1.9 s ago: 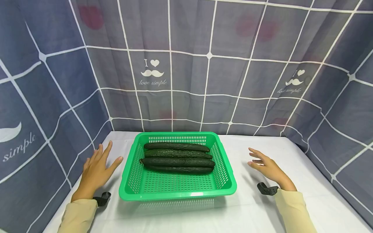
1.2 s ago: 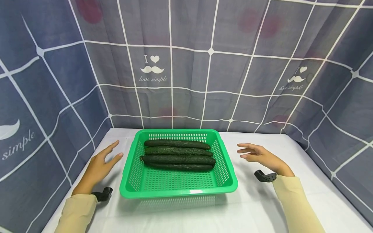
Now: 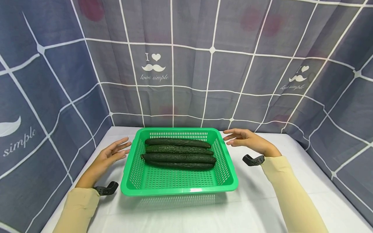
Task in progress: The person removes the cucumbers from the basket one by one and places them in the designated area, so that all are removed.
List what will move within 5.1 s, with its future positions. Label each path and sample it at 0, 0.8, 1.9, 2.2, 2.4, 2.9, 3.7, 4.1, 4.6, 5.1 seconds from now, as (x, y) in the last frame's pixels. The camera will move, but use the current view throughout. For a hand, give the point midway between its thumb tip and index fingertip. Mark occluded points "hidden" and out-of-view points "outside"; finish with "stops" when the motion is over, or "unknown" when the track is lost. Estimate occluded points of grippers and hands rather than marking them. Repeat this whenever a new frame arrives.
left hand: (124, 146) (132, 147) (135, 151) stops
right hand: (227, 139) (210, 133) (193, 130) (190, 132) (187, 133) (184, 139) (182, 144) stops

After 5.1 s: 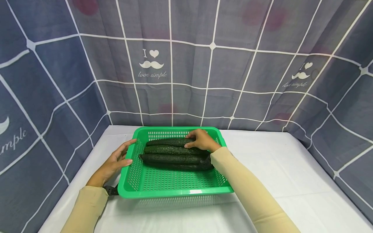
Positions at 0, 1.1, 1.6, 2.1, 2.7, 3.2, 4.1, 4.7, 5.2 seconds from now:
slender dark green cucumber: (175, 142) (177, 135) (189, 136) (201, 137) (213, 140) (224, 140) (241, 139) (252, 142) (250, 148)
right hand: (183, 143) (190, 137) (203, 136) (215, 137) (227, 141) (237, 141) (254, 140) (265, 144) (262, 149)

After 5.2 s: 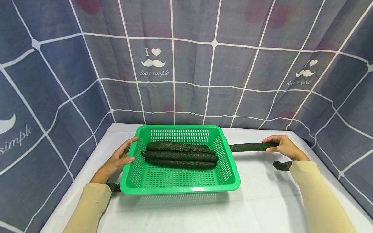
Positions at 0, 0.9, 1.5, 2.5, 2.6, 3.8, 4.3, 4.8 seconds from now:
slender dark green cucumber: (252, 147) (243, 152) (243, 151) (247, 155) stops
right hand: (265, 148) (251, 152) (250, 152) (253, 153) (252, 152) (242, 148) (233, 143) (220, 139)

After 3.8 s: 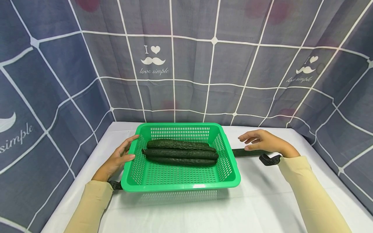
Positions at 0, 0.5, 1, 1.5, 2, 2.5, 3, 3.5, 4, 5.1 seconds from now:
right hand: (242, 146) (233, 141) (220, 137) (206, 132) (195, 131) (187, 130) (183, 130) (183, 137) (184, 144) (183, 146)

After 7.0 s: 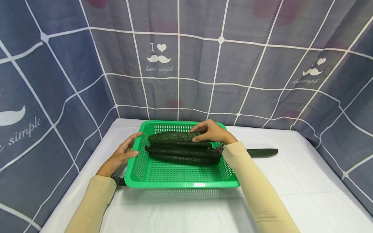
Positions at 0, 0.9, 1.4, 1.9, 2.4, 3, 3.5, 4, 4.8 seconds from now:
thick bumpy green cucumber: (181, 138) (191, 137) (204, 135) (219, 137) (233, 138) (245, 143) (252, 144) (261, 146) (258, 156)
right hand: (190, 137) (206, 137) (219, 137) (233, 140) (247, 141) (259, 146) (266, 147) (275, 149) (272, 158)

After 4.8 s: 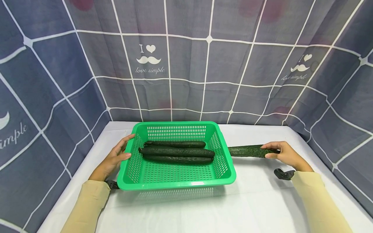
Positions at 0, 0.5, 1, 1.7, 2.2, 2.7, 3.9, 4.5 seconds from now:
thick bumpy green cucumber: (251, 152) (243, 155) (242, 155) stops
right hand: (264, 153) (255, 155) (252, 156) (252, 157) (252, 157) (251, 153) (239, 149) (225, 147)

